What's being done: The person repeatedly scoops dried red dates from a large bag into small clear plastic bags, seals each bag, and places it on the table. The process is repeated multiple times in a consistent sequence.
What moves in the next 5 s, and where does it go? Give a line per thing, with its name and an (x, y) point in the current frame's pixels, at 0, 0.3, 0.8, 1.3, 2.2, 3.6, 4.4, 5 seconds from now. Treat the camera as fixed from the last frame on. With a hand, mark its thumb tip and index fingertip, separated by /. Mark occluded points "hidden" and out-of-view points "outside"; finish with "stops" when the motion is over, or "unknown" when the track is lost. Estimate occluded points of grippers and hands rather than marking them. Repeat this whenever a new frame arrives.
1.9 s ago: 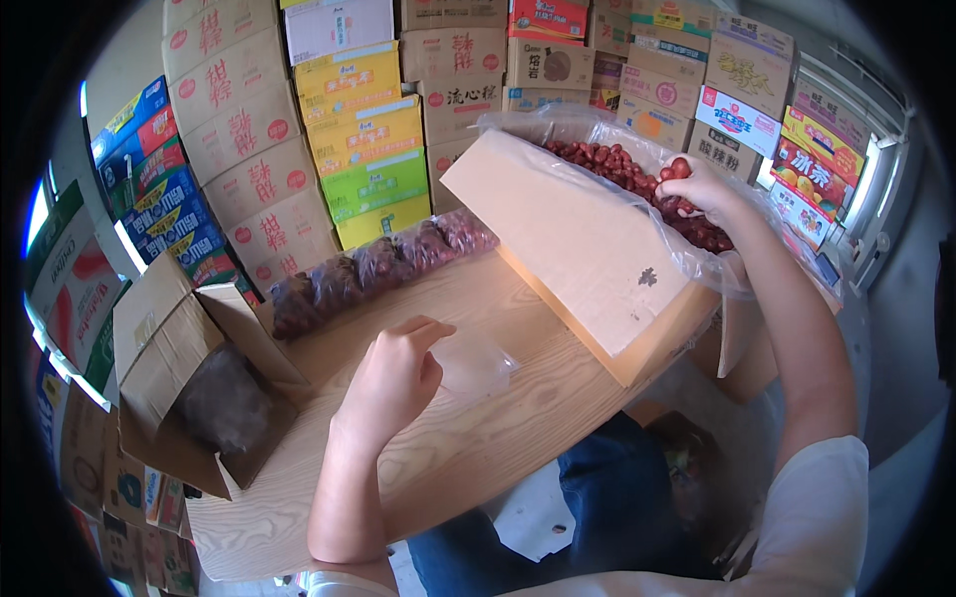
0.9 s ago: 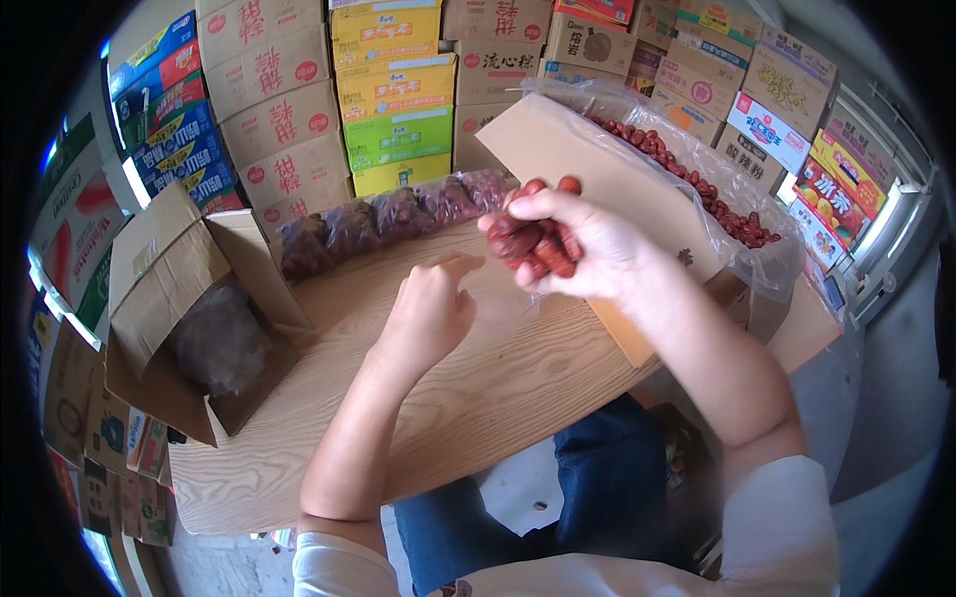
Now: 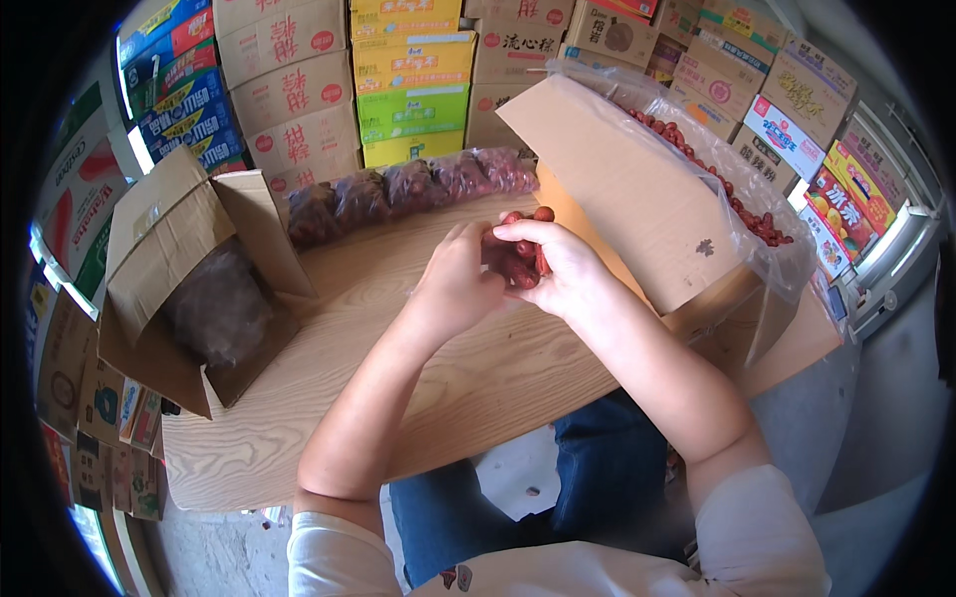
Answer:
small clear plastic bag: (500, 296) (500, 305) (494, 313) (497, 296) (497, 299) (492, 292) (482, 281) (478, 283)
handful of dried red dates: (518, 251) (511, 258) (504, 257) (486, 315) (487, 314) (481, 310) (472, 302) (468, 305)
left hand: (484, 270)/(497, 233) (485, 270)/(495, 238) (482, 267)/(486, 229) (471, 263)/(485, 220) (463, 292)/(497, 234) (454, 282)/(485, 226) (445, 271)/(469, 218) (438, 275)/(470, 220)
right hand: (498, 227)/(505, 224) (494, 222)/(495, 227) (497, 215)/(487, 228) (503, 216)/(488, 221) (723, 215)/(734, 218) (711, 219)/(728, 227) (729, 228)/(725, 224) (727, 246)/(710, 213)

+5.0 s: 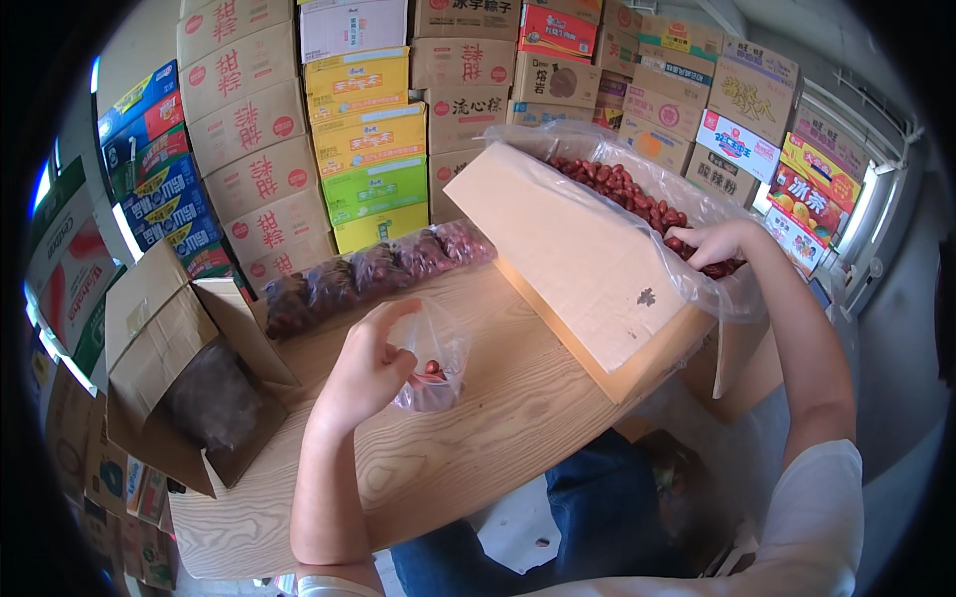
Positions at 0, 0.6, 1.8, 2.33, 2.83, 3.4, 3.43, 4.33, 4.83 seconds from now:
right hand: (682, 280)/(663, 249) (677, 272)/(670, 243) (703, 277)/(664, 234) (680, 279)/(649, 229) (671, 270)/(645, 230) (683, 273)/(644, 223) (681, 273)/(646, 224) (672, 266)/(640, 228) (664, 266)/(635, 232)

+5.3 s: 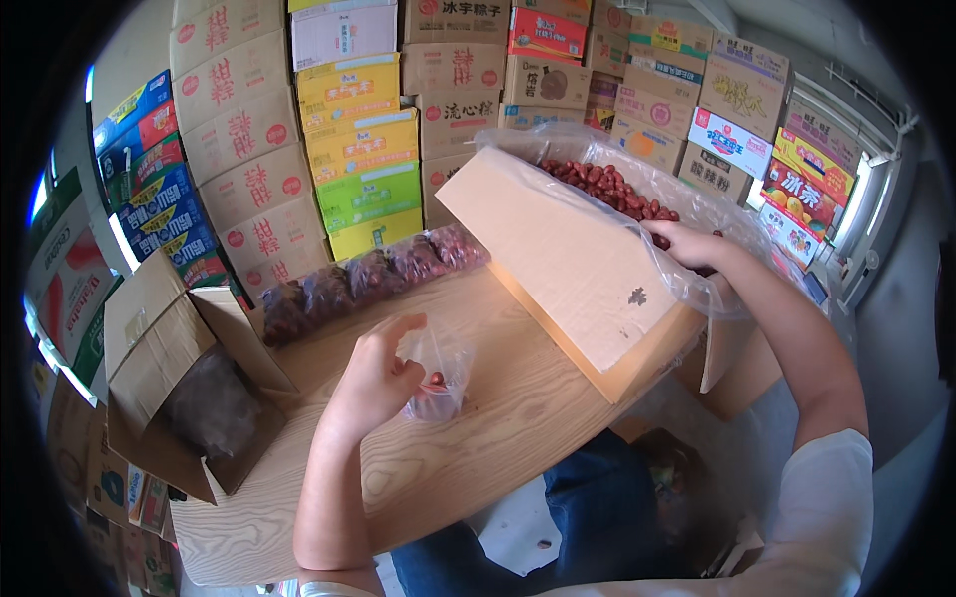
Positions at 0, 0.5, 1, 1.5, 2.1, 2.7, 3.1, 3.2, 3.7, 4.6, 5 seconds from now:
small clear plastic bag: (439, 376) (439, 376) (443, 381) (446, 381) (462, 383) (465, 391) (457, 382) (453, 384) (452, 389) (446, 397) (446, 396)
handful of dried red dates: (432, 396) (432, 396) (436, 397) (439, 398) (454, 400) (457, 411) (448, 412) (447, 410) hidden hidden hidden
handful of dried red dates: hidden hidden hidden hidden (657, 236) (679, 186) (502, 316) (491, 344) (473, 335) (448, 341) (439, 344)
single dried red date: hidden hidden hidden hidden hidden hidden (489, 273) (468, 308) (418, 305) (467, 291) (467, 291)
left hand: (404, 370)/(420, 325) (407, 371)/(422, 324) (411, 377)/(429, 330) (416, 379)/(433, 331) (426, 383)/(446, 335) (434, 369)/(451, 328) (441, 378)/(445, 327) (443, 376)/(446, 323) (441, 367)/(441, 317) (440, 359)/(435, 328) (435, 359)/(432, 322)
right hand: (647, 259)/(628, 228) (647, 264)/(626, 230) (654, 262)/(631, 233) (653, 265)/(627, 233) (648, 259)/(638, 233) (668, 172)/(668, 159) (476, 307)/(472, 292) (457, 339)/(457, 325) (439, 309)/(447, 313) (432, 303)/(428, 312) (430, 305)/(429, 308)

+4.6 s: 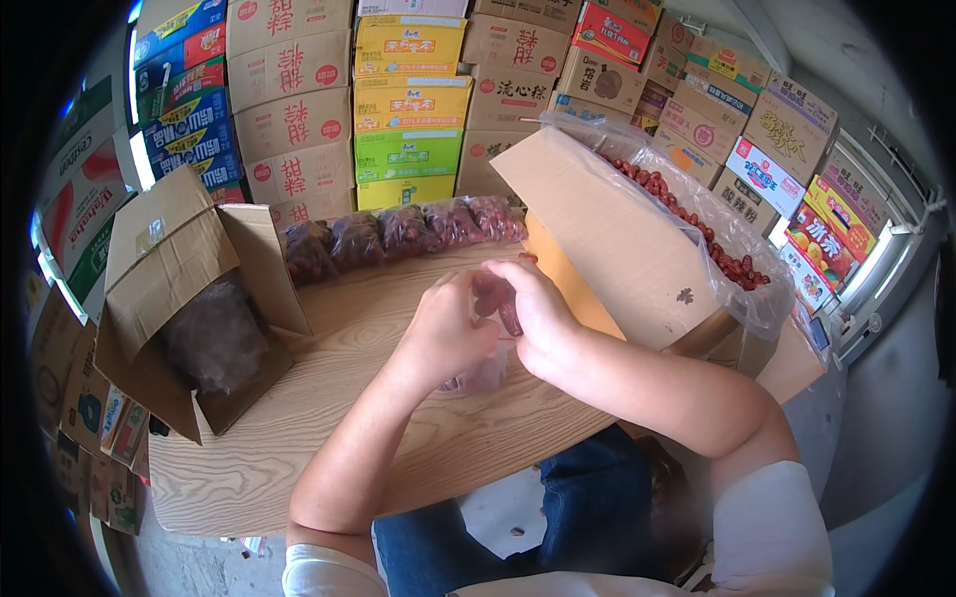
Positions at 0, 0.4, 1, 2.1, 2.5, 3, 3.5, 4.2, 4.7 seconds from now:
small clear plastic bag: (481, 361) (481, 361) (436, 315) (420, 314) (450, 315) (499, 352) stops
handful of dried red dates: (497, 304) (490, 305) (429, 342) (412, 346) (436, 349) (493, 366) stops
single dried red date: (527, 258) (527, 258) hidden (488, 241) hidden hidden hidden hidden hidden
left hand: (484, 322)/(482, 290) (478, 321)/(480, 283) (428, 298)/(429, 255) (408, 309)/(409, 260) (442, 318)/(439, 265) (461, 338)/(483, 293) (455, 336)/(474, 292) stops
right hand: (489, 262)/(481, 272) (490, 264)/(485, 267) (498, 230)/(479, 237) (477, 248)/(478, 242) (495, 325)/(492, 310) (718, 192)/(716, 194) (667, 236)/(665, 231) (659, 233)/(651, 235) (661, 231)/(649, 235)

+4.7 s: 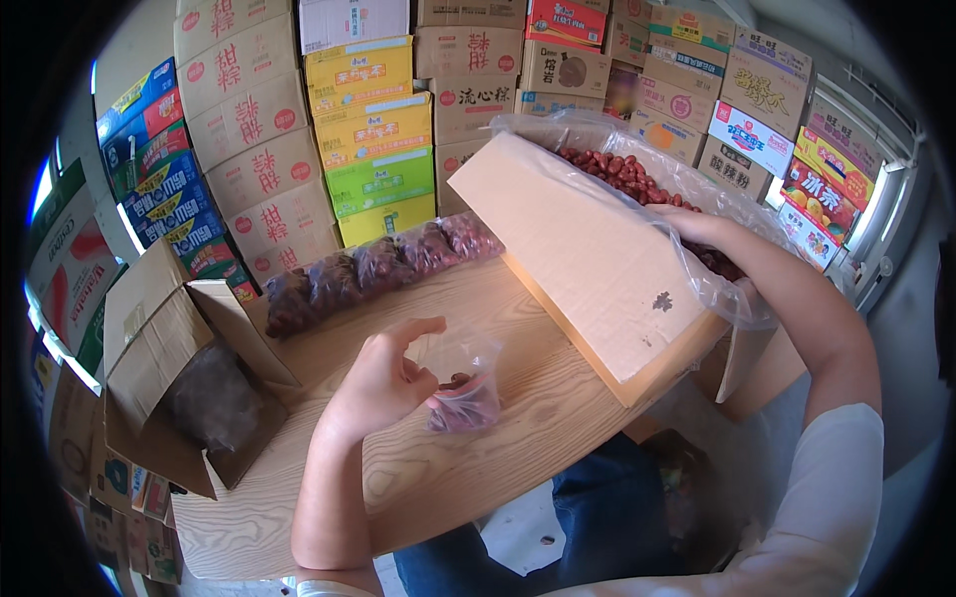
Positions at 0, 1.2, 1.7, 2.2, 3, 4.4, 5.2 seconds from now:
right hand: (640, 221)/(629, 226) (649, 235)/(650, 253) (673, 280)/(656, 258) (685, 287)/(651, 254) (685, 282)/(660, 254) (662, 260)/(660, 250) (659, 240)/(648, 234)

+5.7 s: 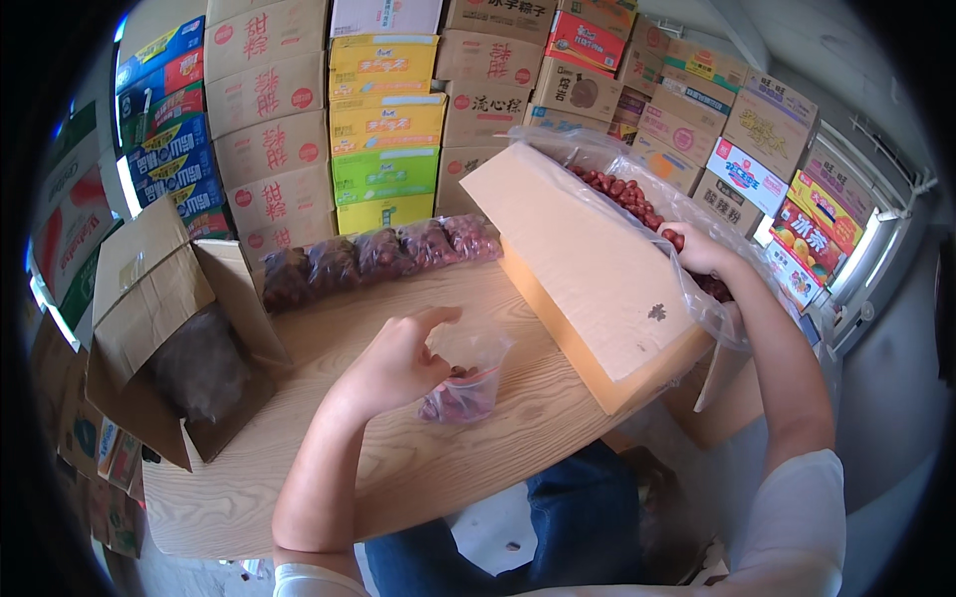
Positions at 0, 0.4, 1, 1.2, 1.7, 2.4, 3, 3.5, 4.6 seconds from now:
handful of dried red dates: (674, 240) (684, 225) (483, 315) (476, 330) (471, 313) (463, 294) (459, 335) (460, 361) (457, 359)
left hand: (429, 363)/(455, 317) (432, 362)/(455, 315) (447, 363)/(460, 316) (449, 359)/(457, 326) (446, 357)/(452, 323) (453, 355)/(454, 327) (449, 352)/(454, 321) (444, 358)/(444, 314) (431, 362)/(441, 318)
right hand: (661, 260)/(657, 249) (673, 242)/(681, 224) (493, 320)/(485, 293) (482, 332)/(469, 301) (475, 333)/(463, 297) (443, 315)/(452, 292) (442, 293)/(457, 289) (568, 215)/(541, 217) (646, 265)/(650, 277)

